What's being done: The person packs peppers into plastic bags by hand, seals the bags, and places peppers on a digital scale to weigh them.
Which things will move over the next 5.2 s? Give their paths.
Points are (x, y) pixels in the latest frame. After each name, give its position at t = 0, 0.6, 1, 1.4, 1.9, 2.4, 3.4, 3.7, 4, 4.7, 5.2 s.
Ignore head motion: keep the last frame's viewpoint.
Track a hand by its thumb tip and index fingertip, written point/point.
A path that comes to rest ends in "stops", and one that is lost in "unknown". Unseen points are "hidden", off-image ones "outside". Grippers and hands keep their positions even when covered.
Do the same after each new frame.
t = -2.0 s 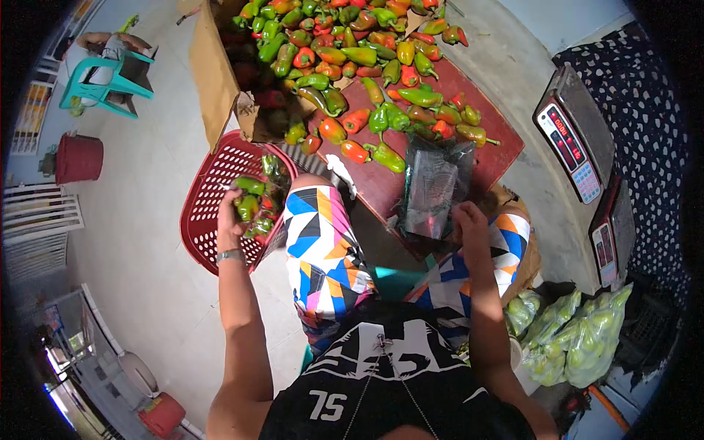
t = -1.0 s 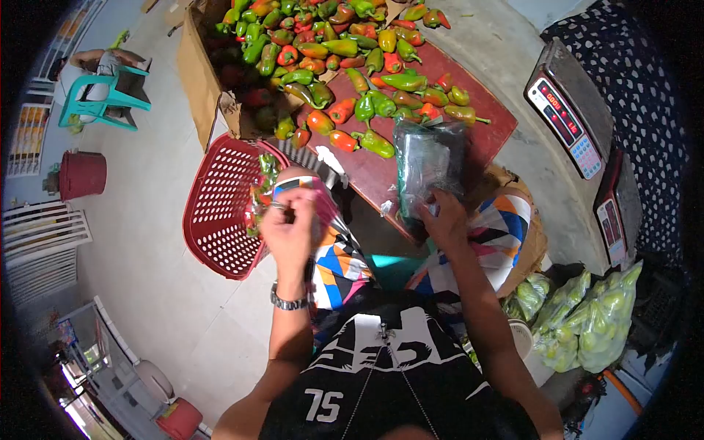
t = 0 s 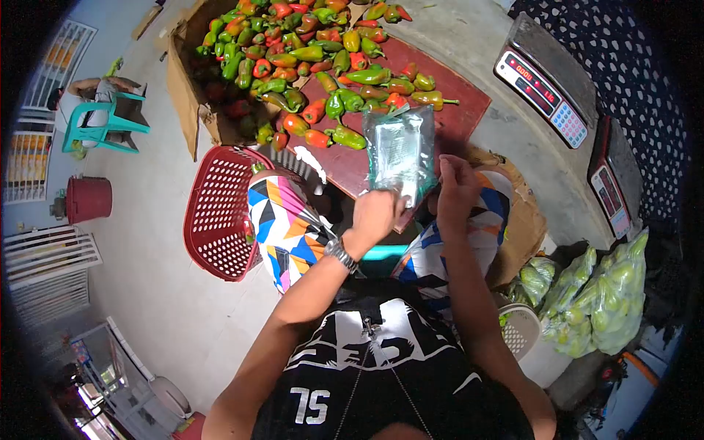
green-tinted pack of plastic bags: (400, 154) (399, 153) (399, 150) (399, 148) (398, 149) (398, 148) (398, 147) (401, 142) (408, 140) (401, 141) (408, 142)
clear plastic bag: hidden hidden hidden hidden hidden hidden (402, 185) (436, 183) (439, 180) (400, 190) (388, 203)
clear plastic bag: hidden hidden hidden hidden hidden hidden hidden (436, 183) (439, 180) (400, 190) (388, 203)
left hand: (406, 201)/(395, 201) (391, 200)/(388, 196) (395, 179)/(383, 178) (395, 198)/(382, 167) (391, 189)/(384, 176) (385, 186)/(383, 179) (406, 201)/(399, 170) (405, 208)/(392, 167) (405, 204)/(388, 161) (386, 195)/(401, 172) (369, 198)/(397, 190)
right hand: (445, 161)/(442, 160) (419, 169)/(417, 168) (406, 193)/(413, 182) (410, 186)/(414, 185) (410, 182)/(414, 185) (407, 187)/(415, 170) (420, 181)/(424, 170) (462, 169)/(465, 159) (467, 168)/(466, 158) (422, 175)/(423, 166) (407, 154)/(407, 152)

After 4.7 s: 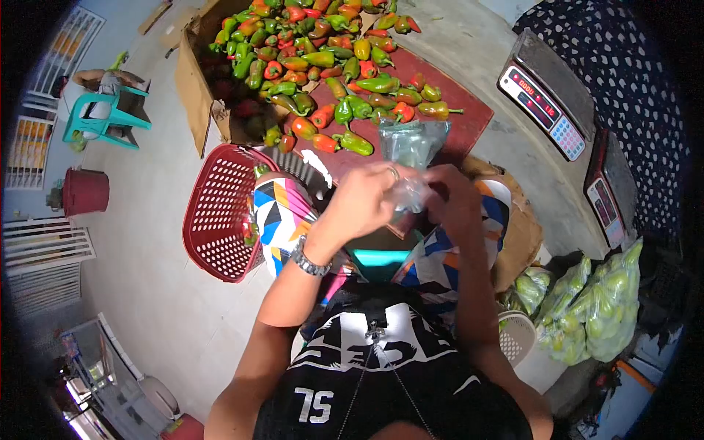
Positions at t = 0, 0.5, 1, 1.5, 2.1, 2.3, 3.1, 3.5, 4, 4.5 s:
green-tinted pack of plastic bags: (412, 147) (413, 150) (431, 150) (406, 164) stops
clear plastic bag: (410, 195) (400, 206) (383, 155) (391, 170) (394, 166) (394, 165) (394, 162) (398, 160) (405, 160) (416, 153)
clear plastic bag: (410, 195) (400, 206) (382, 154) (391, 170) (390, 168) (391, 167) (392, 165) (394, 164) (397, 163) (401, 167)
left hand: (396, 199)/(412, 177) (382, 200)/(409, 194) (372, 134)/(382, 112) (340, 148)/(340, 151) (337, 161)/(322, 152) (339, 164)/(318, 159) (325, 160)/(319, 156) (322, 153)/(321, 154) (329, 152)/(320, 145) (345, 150)/(314, 133)
right hand: (431, 181)/(433, 173) (412, 162)/(412, 161) (423, 159)/(420, 162) (442, 169)/(443, 151) (454, 150)/(461, 151) (454, 148)/(462, 150) (463, 140)/(469, 144) (471, 138)/(477, 137) (482, 136)/(488, 137) (501, 137)/(500, 135)

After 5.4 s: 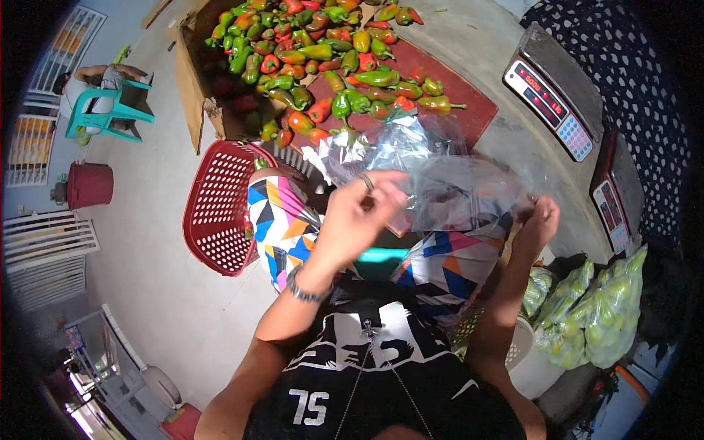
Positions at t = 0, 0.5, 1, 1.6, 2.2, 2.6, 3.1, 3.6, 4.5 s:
clear plastic bag: (468, 192) (476, 198) (482, 202) (495, 186) (540, 224) (494, 225) (459, 231) (456, 237) (367, 227)
left hand: (396, 202)/(398, 186) (395, 210)/(397, 227) (396, 202)/(408, 217) (346, 185)/(349, 187) (448, 223)/(459, 248) (456, 178)/(469, 182) (418, 191)/(423, 194) (411, 209)/(406, 209) (333, 218)/(339, 218)
right hand: (543, 197)/(543, 197) (549, 234)/(548, 235) (546, 240)/(543, 240) (540, 237)/(539, 237) (599, 263)/(604, 253) (553, 292)/(554, 290) (506, 289)/(505, 289) (524, 250)/(527, 249) (386, 217)/(390, 218)

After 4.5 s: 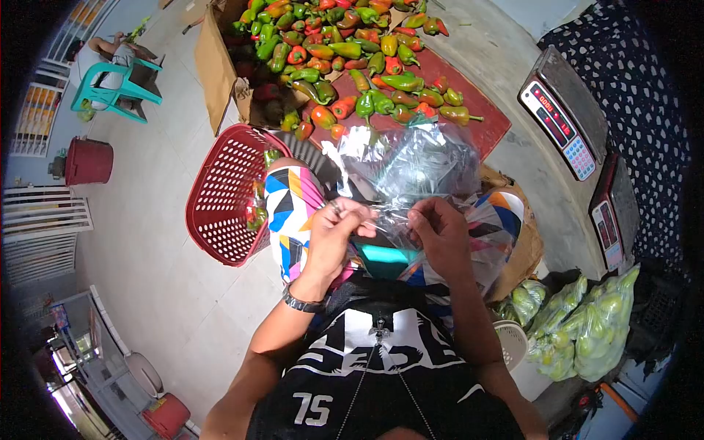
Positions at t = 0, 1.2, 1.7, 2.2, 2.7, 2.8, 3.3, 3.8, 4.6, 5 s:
clear plastic bag: (392, 223) (367, 218) (369, 207) (354, 194) (358, 189) (360, 186) (359, 189) (359, 194) (370, 184) (370, 185)
stubby light green pepper: hidden hidden hidden hidden hidden hidden (319, 14) (534, 62) (579, 95) (584, 99)
slender dark green pepper: hidden hidden hidden hidden hidden hidden (344, 9) (540, 86) (593, 113) (609, 123)
left hand: (359, 212)/(365, 212) (340, 228)/(359, 203) (335, 217)/(349, 187) (325, 205)/(340, 175) (327, 207)/(337, 181) (327, 205)/(336, 180) (326, 205)/(337, 176) (325, 202)/(338, 179) (337, 191)/(350, 165) (337, 189)/(350, 164)
right hand: (411, 216)/(414, 217) (388, 223)/(382, 213) (348, 150)/(344, 135) (262, 55)/(253, 50) (307, 2)/outside (297, 11)/(310, 4) outside/(318, 7) (535, 53)/(525, 60) (573, 86)/(593, 93) (612, 110)/(610, 111)

